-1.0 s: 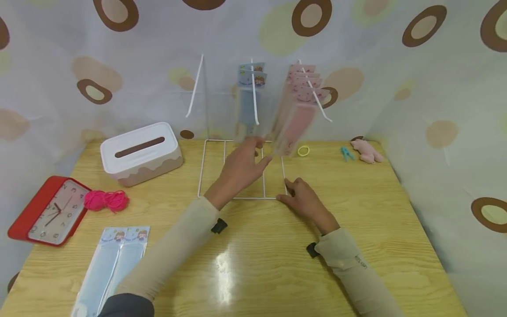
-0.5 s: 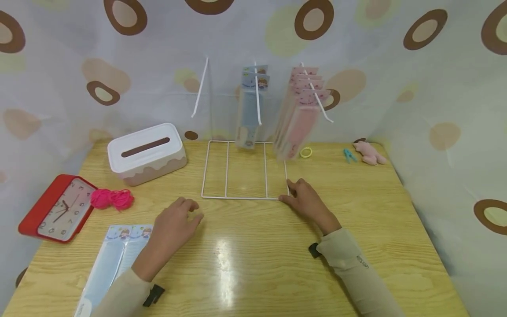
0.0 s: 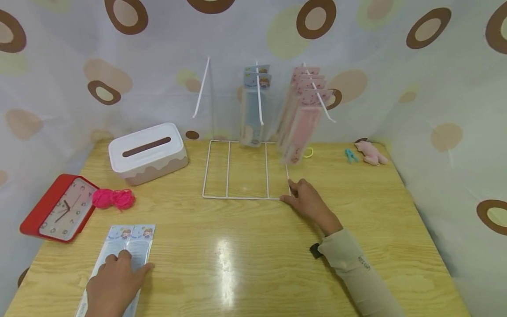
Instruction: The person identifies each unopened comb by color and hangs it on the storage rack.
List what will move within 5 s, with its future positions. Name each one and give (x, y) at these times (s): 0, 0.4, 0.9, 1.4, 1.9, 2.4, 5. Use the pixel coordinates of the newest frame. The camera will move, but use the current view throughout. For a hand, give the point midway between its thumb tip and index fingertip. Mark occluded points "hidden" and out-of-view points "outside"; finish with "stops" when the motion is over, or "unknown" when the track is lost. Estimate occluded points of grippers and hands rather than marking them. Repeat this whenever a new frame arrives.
packaged blue comb: (133, 268) (135, 270) (145, 272) (203, 228) (253, 177) (253, 157) (253, 117)
left hand: (154, 261) (147, 271) (158, 263) (214, 215) (254, 176) (256, 153) unknown

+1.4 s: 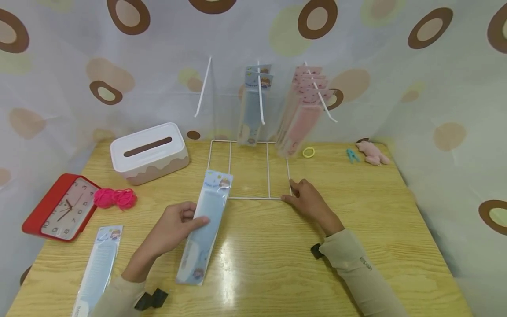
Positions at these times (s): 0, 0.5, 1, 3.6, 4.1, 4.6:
packaged blue comb: (204, 227) (254, 177) (254, 157) (255, 117) stops
packaged blue comb: (97, 273) (97, 273) (97, 273) hidden (160, 271) (232, 191)
left hand: (215, 214) (255, 176) (257, 153) unknown

